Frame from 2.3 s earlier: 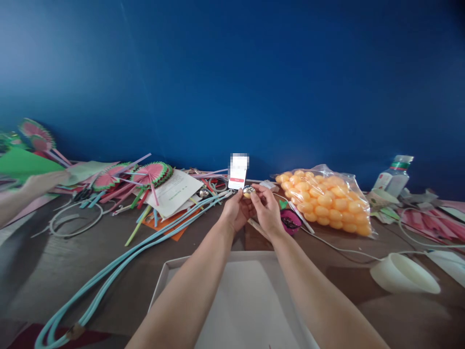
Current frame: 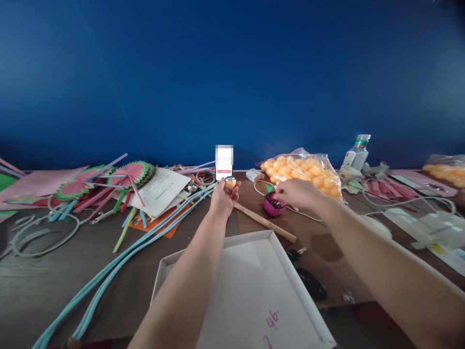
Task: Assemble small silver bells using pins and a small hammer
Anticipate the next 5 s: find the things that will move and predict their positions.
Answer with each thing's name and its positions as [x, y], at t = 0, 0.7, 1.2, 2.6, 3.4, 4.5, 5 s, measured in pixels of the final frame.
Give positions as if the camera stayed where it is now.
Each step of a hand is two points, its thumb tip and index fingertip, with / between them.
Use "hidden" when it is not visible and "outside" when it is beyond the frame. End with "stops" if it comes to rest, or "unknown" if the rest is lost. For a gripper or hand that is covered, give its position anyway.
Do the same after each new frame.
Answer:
bunch of keys with black fob: [305, 273] [305, 273] [308, 255] [326, 200] [317, 209] hidden hidden
right hand: [276, 197]/[281, 201] [329, 233]/[326, 236] [301, 261]/[298, 249] [324, 196]/[324, 197] [316, 200]/[317, 200] [278, 204]/[275, 205] [277, 203]/[275, 205]

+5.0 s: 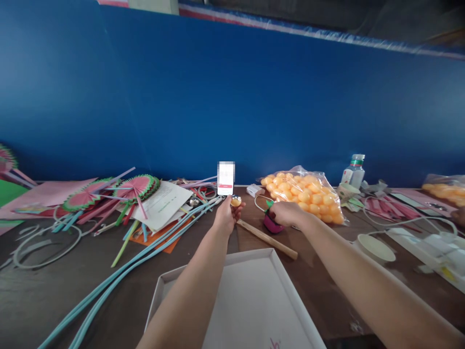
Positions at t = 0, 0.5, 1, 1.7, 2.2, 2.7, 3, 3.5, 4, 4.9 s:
small silver bell: [236, 202] [236, 202] [236, 201] [225, 199] [227, 197] stops
left hand: [230, 196]/[237, 199] [230, 196]/[237, 199] [230, 196]/[237, 199] [218, 195]/[226, 195] [218, 193]/[229, 193] [221, 193]/[231, 194] [220, 193]/[231, 193] [219, 193]/[229, 191] [221, 193]/[230, 195] [224, 192]/[229, 195]
right hand: [278, 219]/[275, 221] [281, 221]/[276, 222] [275, 212]/[273, 215] [231, 191]/[230, 191] [235, 195]/[235, 195] [235, 193]/[238, 196] [238, 191]/[239, 195] [235, 195]/[235, 196] stops

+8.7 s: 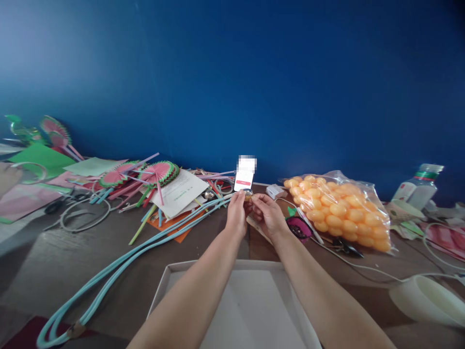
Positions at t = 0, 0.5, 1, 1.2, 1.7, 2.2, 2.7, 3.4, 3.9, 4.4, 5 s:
small silver bell: [248, 196] [248, 195] [248, 196] [248, 196] [249, 196] [248, 196] [249, 196] [250, 195] [250, 197] [227, 192] [227, 192]
small hammer with wooden handle: [259, 229] [259, 229] [259, 229] [259, 229] [259, 229] [259, 229] [259, 229] [259, 229] [259, 229] [272, 235] [283, 236]
left hand: [245, 189]/[247, 194] [245, 189]/[247, 194] [245, 189]/[247, 196] [245, 189]/[247, 197] [246, 189]/[248, 197] [243, 188]/[249, 195] [244, 188]/[249, 194] [245, 189]/[249, 195] [246, 190]/[250, 197] [218, 189]/[228, 190] [219, 189]/[227, 191]
right hand: [253, 197]/[255, 201] [253, 197]/[255, 200] [251, 198]/[254, 201] [251, 198]/[254, 201] [251, 198]/[255, 201] [255, 197]/[257, 196] [254, 195]/[257, 197] [255, 194]/[257, 198] [253, 196]/[257, 198] [252, 219]/[252, 212] [257, 218]/[254, 214]

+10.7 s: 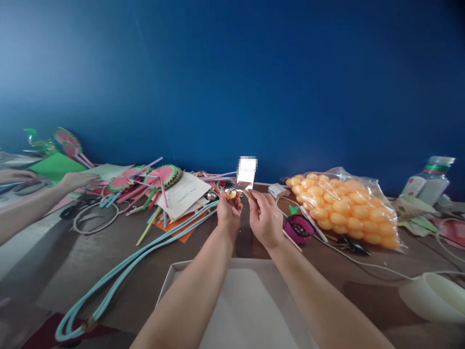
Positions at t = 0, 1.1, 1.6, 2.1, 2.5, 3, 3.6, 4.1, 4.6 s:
small hammer with wooden handle: [270, 217] [269, 221] [268, 219] [268, 222] [270, 221] [277, 228] [284, 233] [271, 239] [271, 239]
left hand: [222, 190]/[232, 192] [223, 190]/[230, 192] [223, 190]/[230, 193] [222, 191]/[230, 193] [222, 192]/[230, 193] [216, 193]/[222, 193] [218, 192]/[223, 193] [222, 193]/[228, 195] [226, 192]/[232, 194]
right hand: [253, 201]/[250, 190] [249, 203]/[246, 193] [249, 203]/[246, 193] [248, 203]/[244, 194] [249, 203]/[245, 194] [256, 204]/[254, 197] [255, 216]/[252, 214] [250, 203]/[246, 198] [302, 224]/[299, 228]

